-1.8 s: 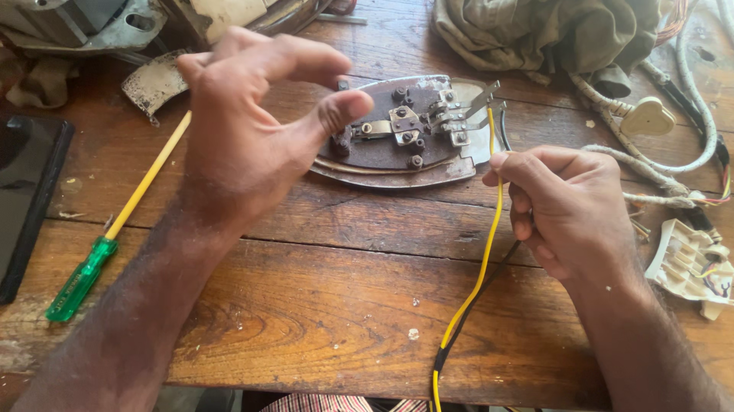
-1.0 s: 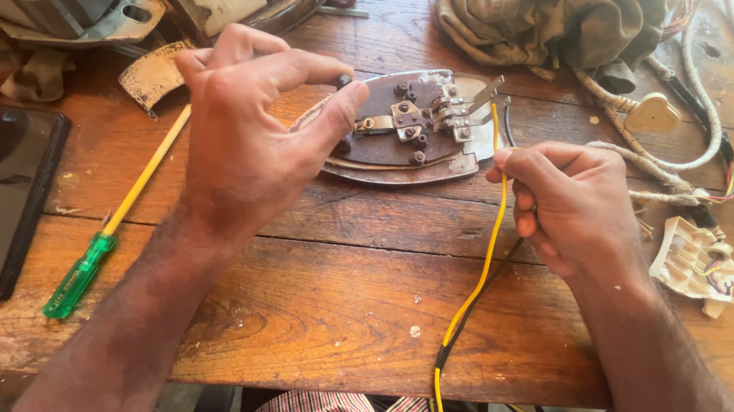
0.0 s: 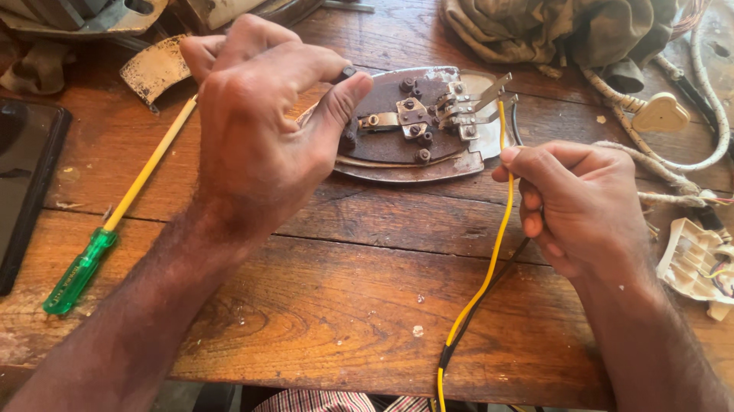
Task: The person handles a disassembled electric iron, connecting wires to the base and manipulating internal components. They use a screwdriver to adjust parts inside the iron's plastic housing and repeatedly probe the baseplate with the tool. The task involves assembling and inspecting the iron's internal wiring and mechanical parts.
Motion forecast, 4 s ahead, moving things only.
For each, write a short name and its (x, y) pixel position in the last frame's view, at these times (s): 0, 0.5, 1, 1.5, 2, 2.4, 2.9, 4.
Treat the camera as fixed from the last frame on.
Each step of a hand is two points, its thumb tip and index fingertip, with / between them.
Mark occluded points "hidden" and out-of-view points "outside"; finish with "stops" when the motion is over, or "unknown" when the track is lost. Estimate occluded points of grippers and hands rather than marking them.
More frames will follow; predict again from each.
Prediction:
left hand: (362, 90)/(352, 73) (370, 87)/(346, 84) (375, 85)/(353, 74) (376, 81)/(352, 74) (368, 89)/(345, 82) (367, 92)/(352, 80) (371, 96)/(342, 80) (363, 93)/(355, 71)

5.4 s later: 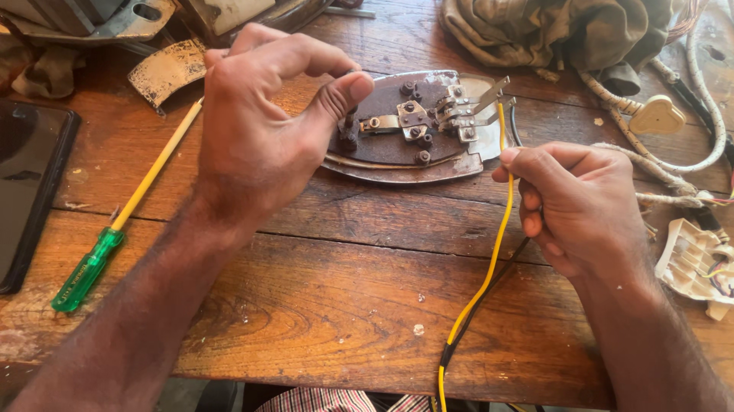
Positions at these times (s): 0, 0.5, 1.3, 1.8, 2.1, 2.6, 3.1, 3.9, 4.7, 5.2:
yellow and black wire pair: (490, 275) (489, 274) (490, 274) (490, 274) (490, 275) (490, 275) (490, 274) (491, 274) (492, 275) (617, 355)
left hand: (373, 83)/(358, 75) (371, 95)/(339, 75) (374, 91)/(351, 80) (370, 89)/(358, 77) (369, 85)/(346, 79) (360, 87)/(353, 78) (362, 87)/(344, 75) (373, 86)/(354, 66) (339, 65)/(319, 76) (553, 373)/(542, 315)
right hand: (512, 151)/(500, 174) (513, 150)/(501, 174) (515, 151)/(502, 174) (515, 152)/(503, 175) (514, 149)/(502, 173) (515, 151)/(504, 174) (516, 151)/(506, 176) (516, 154)/(506, 179) (519, 151)/(508, 177) (673, 293)/(634, 298)

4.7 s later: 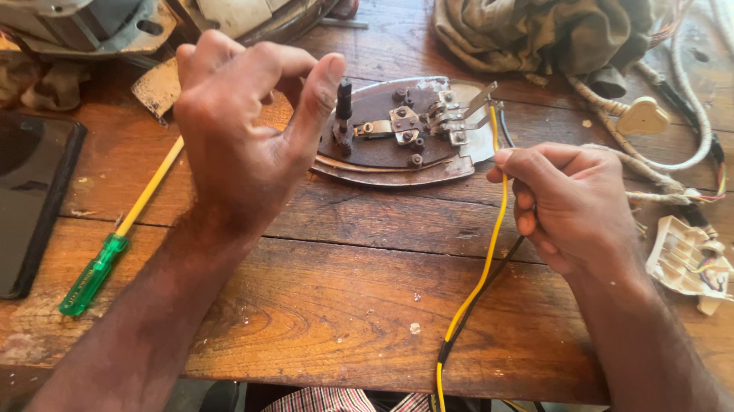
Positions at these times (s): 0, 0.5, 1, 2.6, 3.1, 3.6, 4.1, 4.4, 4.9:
yellow and black wire pair: (485, 274) (607, 348) outside outside outside outside hidden hidden hidden
left hand: (331, 75)/(312, 85) (538, 362)/(528, 307) outside unknown
right hand: (507, 153)/(497, 178) (657, 286)/(621, 292) outside/(703, 410) outside outside outside (733, 193)/outside (705, 194)/(702, 166) (564, 78)/(560, 54)

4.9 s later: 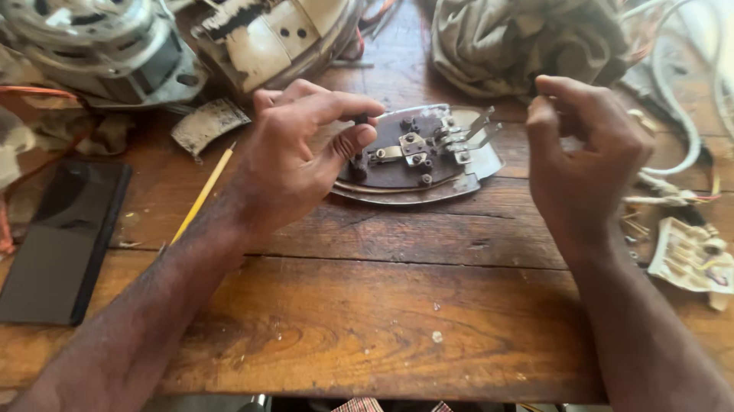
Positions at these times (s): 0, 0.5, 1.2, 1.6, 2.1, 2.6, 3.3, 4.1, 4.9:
iron baseplate with thermostat shaft: (407, 154) (407, 154) (407, 155) (409, 156) (402, 158) (400, 159) (400, 158) (386, 166) (388, 166)
left hand: (374, 136)/(376, 109) (346, 128)/(336, 119) (371, 216)/(344, 108) (371, 218)/(345, 108) (372, 217)/(347, 108) (373, 215)/(350, 109) (371, 218)/(351, 112) (370, 218)/(349, 116) (368, 216)/(348, 119)
right hand: (553, 101)/(547, 82) (542, 138)/(534, 119) (541, 152)/(534, 130) (463, 161)/(461, 124) (421, 171)/(398, 119) (425, 176)/(403, 126) (399, 163)/(406, 146) (375, 161)/(377, 146) (385, 161)/(383, 145)

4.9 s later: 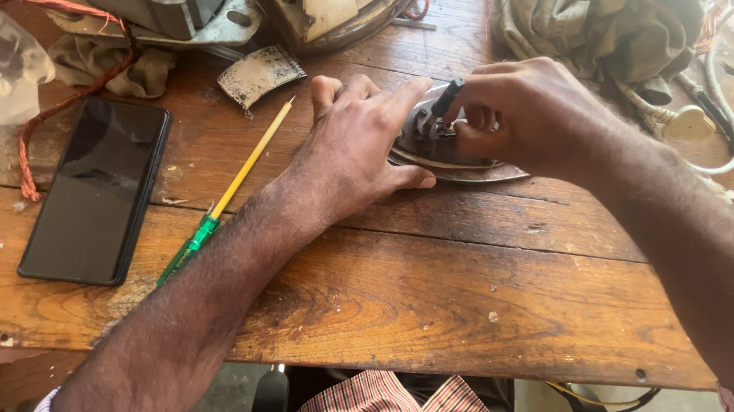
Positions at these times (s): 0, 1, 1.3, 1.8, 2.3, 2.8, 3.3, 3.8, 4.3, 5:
iron baseplate with thermostat shaft: (447, 140) (459, 133) (480, 130) (483, 129) (485, 129) (487, 129) (490, 128) (485, 127) stops
left hand: (432, 191)/(424, 84) (433, 192)/(427, 85) (452, 136)/(440, 112) (452, 129)/(442, 127) (453, 129)/(443, 125) (457, 125)/(447, 123) (452, 132)/(449, 123) (452, 128)/(444, 127) (452, 126)/(437, 128) (451, 123)/(438, 126)
right hand: (456, 134)/(455, 116) (479, 110)/(485, 101) (568, 127)/(571, 129) (545, 150)/(556, 150) (541, 152)/(557, 145) (542, 152)/(555, 149) (541, 156)/(550, 151) (537, 158)/(545, 153) (555, 145)/(556, 144) (581, 140)/(579, 144)

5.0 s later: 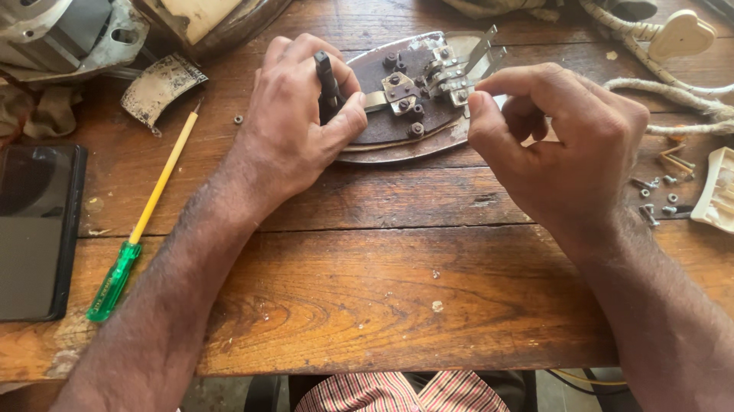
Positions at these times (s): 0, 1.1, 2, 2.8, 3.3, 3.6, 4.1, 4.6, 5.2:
left hand: (358, 100)/(346, 106) (361, 108)/(347, 104) (351, 116)/(351, 106) (352, 115)/(350, 108) (350, 119)/(350, 102) (358, 105)/(346, 106) (362, 109)/(353, 108) (357, 105)/(342, 109) (356, 106)/(342, 113)
right hand: (493, 93)/(492, 98) (459, 116)/(466, 105) (460, 113)/(465, 104) (462, 109)/(465, 106) (462, 107)/(465, 104) (462, 109)/(465, 105) (463, 108)/(467, 103) (558, 53)/(548, 61) (534, 67)/(523, 76)

